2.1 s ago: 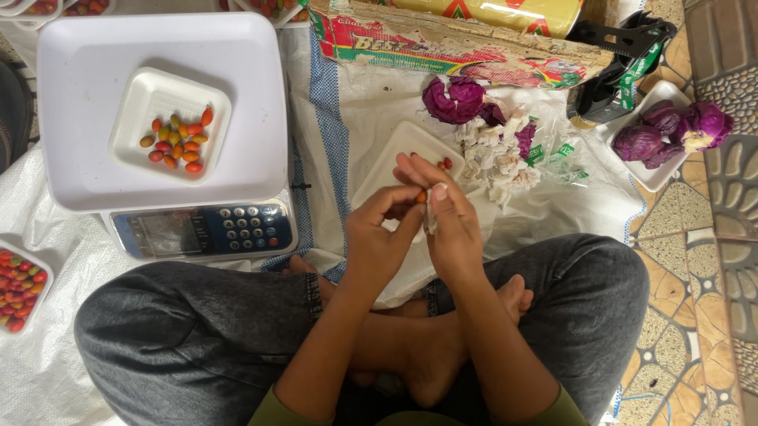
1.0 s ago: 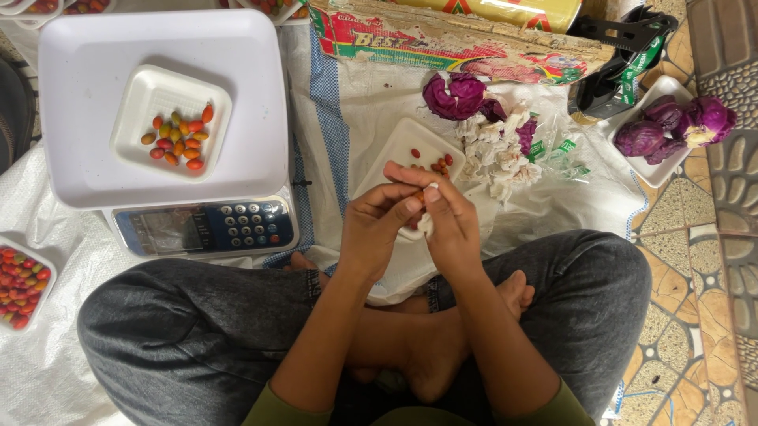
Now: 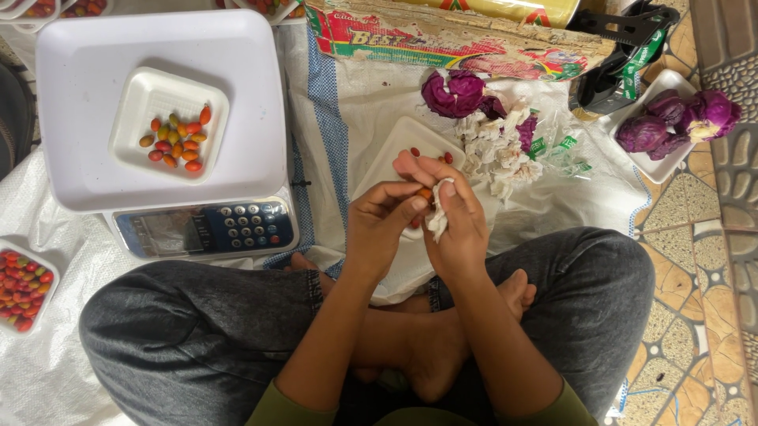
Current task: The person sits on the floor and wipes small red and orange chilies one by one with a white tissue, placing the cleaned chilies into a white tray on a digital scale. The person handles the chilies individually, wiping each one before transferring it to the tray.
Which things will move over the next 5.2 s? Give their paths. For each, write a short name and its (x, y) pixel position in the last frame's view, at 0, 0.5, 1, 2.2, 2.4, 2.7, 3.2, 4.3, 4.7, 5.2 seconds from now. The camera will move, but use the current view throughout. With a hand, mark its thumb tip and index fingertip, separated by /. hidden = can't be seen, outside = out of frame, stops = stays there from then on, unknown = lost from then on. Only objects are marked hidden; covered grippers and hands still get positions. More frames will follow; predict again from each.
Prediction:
crumpled white tissue: (438, 213) (436, 217) (433, 216) (426, 214) (439, 186) (436, 214) (435, 217) (422, 183) (415, 206) (418, 205)
small orange chili: (424, 194) (432, 203) (428, 198) (423, 192) (430, 206) (427, 195) (433, 201) (414, 225) (231, 99) (220, 105)
left hand: (424, 201)/(420, 185) (432, 207)/(430, 190) (426, 207)/(426, 189) (426, 201)/(422, 184) (434, 214)/(430, 196) (430, 202)/(426, 186) (438, 204)/(433, 191) (414, 237)/(417, 211) (245, 109)/(228, 114) (178, 105)/(192, 106)
right hand: (446, 183)/(422, 161) (445, 180)/(420, 159) (445, 183)/(421, 159) (434, 186)/(417, 155) (440, 182)/(419, 155) (444, 183)/(424, 157) (439, 182)/(420, 156) (430, 184)/(418, 163) (415, 181)/(402, 164) (422, 173)/(407, 164)

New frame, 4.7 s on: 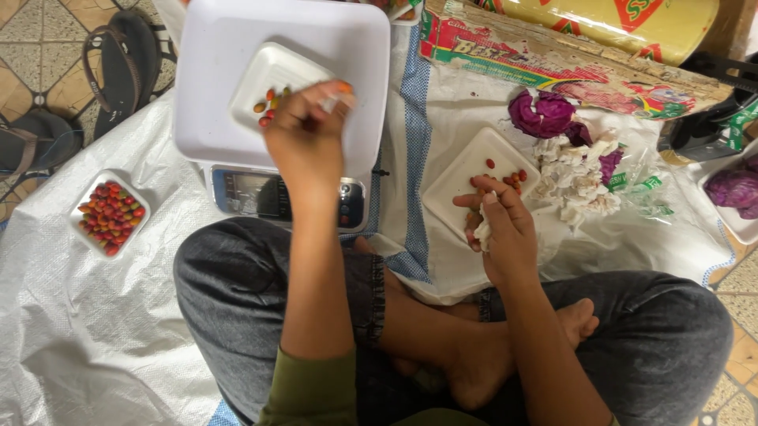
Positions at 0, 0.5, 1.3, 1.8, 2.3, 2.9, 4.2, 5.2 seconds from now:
crumpled white tissue: (484, 220) (487, 221) (549, 201) (522, 206) (528, 197) (511, 228) (517, 203) (527, 198)
small orange chili: (345, 89) (332, 93) (315, 98) stops
small red chili: hidden hidden hidden (493, 202) hidden hidden (510, 194) (513, 189)
left hand: (357, 100)/(344, 101) (287, 86)/(298, 89) (473, 193)/(471, 193) (514, 209)/(518, 204) (520, 209)/(529, 209) (525, 207)/(528, 198) (514, 196)/(513, 186) (511, 187)/(509, 180)
right hand: (490, 196)/(480, 178) (498, 190)/(484, 179) (546, 206)/(572, 175) (516, 206)/(505, 185) (537, 195)/(522, 167) (538, 193)/(530, 166) (518, 212)/(541, 186) (540, 193)/(536, 176)

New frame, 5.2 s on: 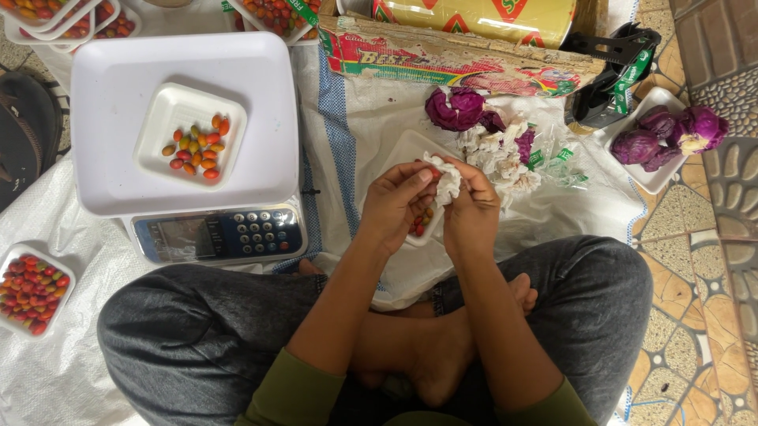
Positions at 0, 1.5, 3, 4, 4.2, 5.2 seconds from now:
crumpled white tissue: (445, 180) (447, 179) (456, 180) (451, 180) (451, 181) (428, 186)
left hand: (430, 173)/(429, 167) (436, 178)/(431, 173) (438, 185)/(442, 175) (438, 185)/(436, 170) (439, 186)/(440, 172) (422, 167)/(421, 154)
right hand: (456, 173)/(448, 158) (443, 176)/(441, 169) (448, 176)/(443, 170) (441, 180)/(439, 175) (442, 180)/(436, 174) (430, 185)/(419, 184)

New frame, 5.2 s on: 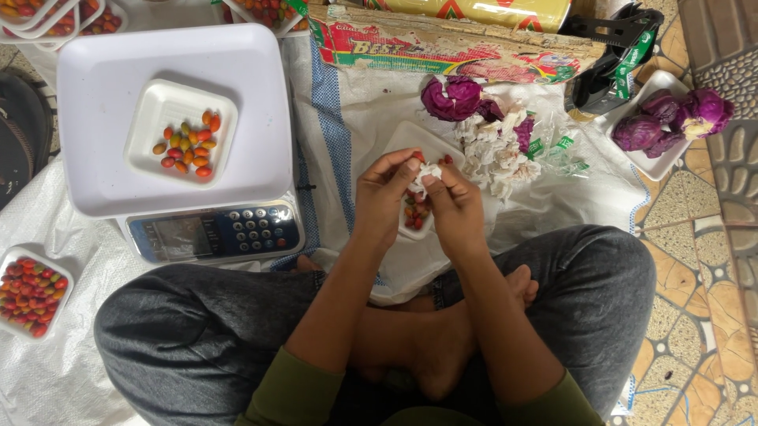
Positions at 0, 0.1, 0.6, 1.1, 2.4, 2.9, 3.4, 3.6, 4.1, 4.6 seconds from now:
crumpled white tissue: (425, 176) (424, 176) (440, 169) (446, 174) (445, 168) (438, 174) (429, 172) (429, 174) (429, 179) (428, 183)
small red chili: (418, 157) (413, 156) hidden hidden (431, 167) (431, 165) (423, 157) (434, 180) (417, 172) (214, 113)
left hand: (418, 157)/(417, 144) (411, 157)/(411, 146) (431, 172)/(433, 160) (435, 175)/(444, 172) (436, 176)/(432, 160) (432, 168)/(429, 153) (418, 157)/(433, 145) (421, 178)/(445, 165) (406, 173)/(423, 152) (210, 121)/(204, 97)
right hand: (427, 175)/(416, 175) (427, 173)/(419, 171) (440, 169)/(437, 163) (447, 173)/(450, 172) (443, 168)/(444, 166) (433, 170)/(434, 170) (422, 179)/(422, 177) (427, 179)/(433, 185) (427, 174)/(429, 179) (430, 178)/(442, 179)

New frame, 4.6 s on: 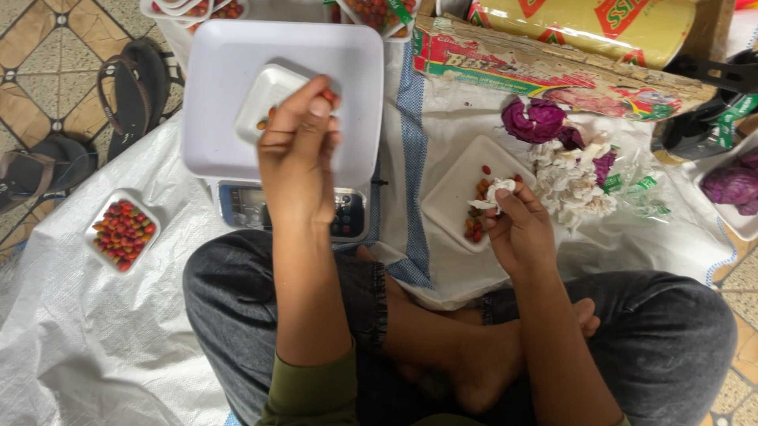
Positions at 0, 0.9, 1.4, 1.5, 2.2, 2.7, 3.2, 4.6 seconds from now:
crumpled white tissue: (494, 195) (534, 188) (558, 192) (554, 195) (541, 190) (555, 236) (554, 254) (553, 234)
small red chili: (328, 96) (309, 109) (299, 116) stops
small red chili: hidden hidden hidden hidden (535, 183) (537, 221) (555, 241) (548, 230)
left hand: (324, 103)/(320, 81) (337, 100)/(332, 90) (481, 188)/(495, 180) (481, 185)/(487, 187) (532, 191)/(534, 167) (537, 240)/(533, 208) (547, 247)/(560, 232) (542, 237)/(554, 222)
right hand: (496, 191)/(509, 193) (538, 188)/(544, 193) (561, 191)/(566, 198) (567, 189)/(566, 197) (547, 188)/(548, 182) (554, 248)/(568, 241) (554, 262)/(563, 258) (558, 234)/(566, 226)

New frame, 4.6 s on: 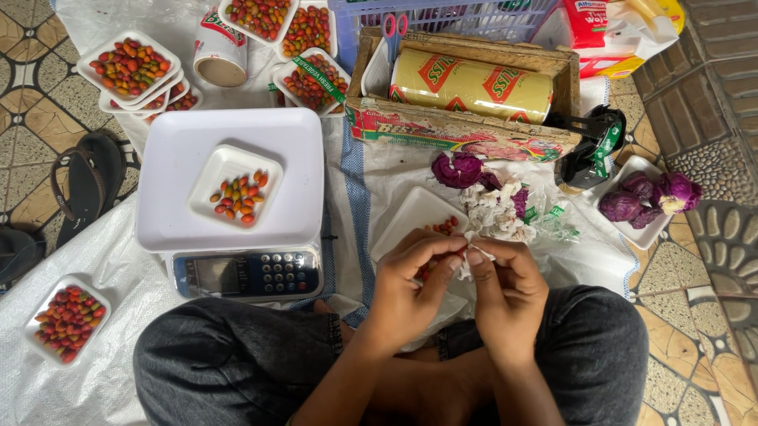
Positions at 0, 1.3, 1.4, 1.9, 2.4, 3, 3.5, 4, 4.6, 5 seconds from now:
crumpled white tissue: (470, 256) (476, 262) (474, 265) (475, 265) (478, 277) (490, 270) (489, 275) (493, 268) (475, 265) (478, 272)
small red chili: (459, 251) (463, 262) (461, 266) (458, 261) (460, 263) (452, 260) (453, 256) (479, 275) (465, 262) (468, 268)
left hand: (456, 257)/(463, 244) (459, 266)/(460, 255) (457, 273)/(457, 261) (457, 270)/(455, 256) (461, 272)/(455, 254) (456, 273)/(451, 239) (456, 272)/(456, 240) (477, 277)/(483, 269) (464, 269)/(467, 255) (467, 270)/(471, 258)
right hand: (474, 255)/(479, 248) (478, 267)/(479, 261) (472, 269)/(473, 263) (474, 275)/(474, 270) (478, 272)/(478, 266) (508, 269)/(507, 244) (488, 274)/(497, 262) (491, 263)/(490, 253) (474, 260)/(475, 246) (481, 259)/(477, 248)

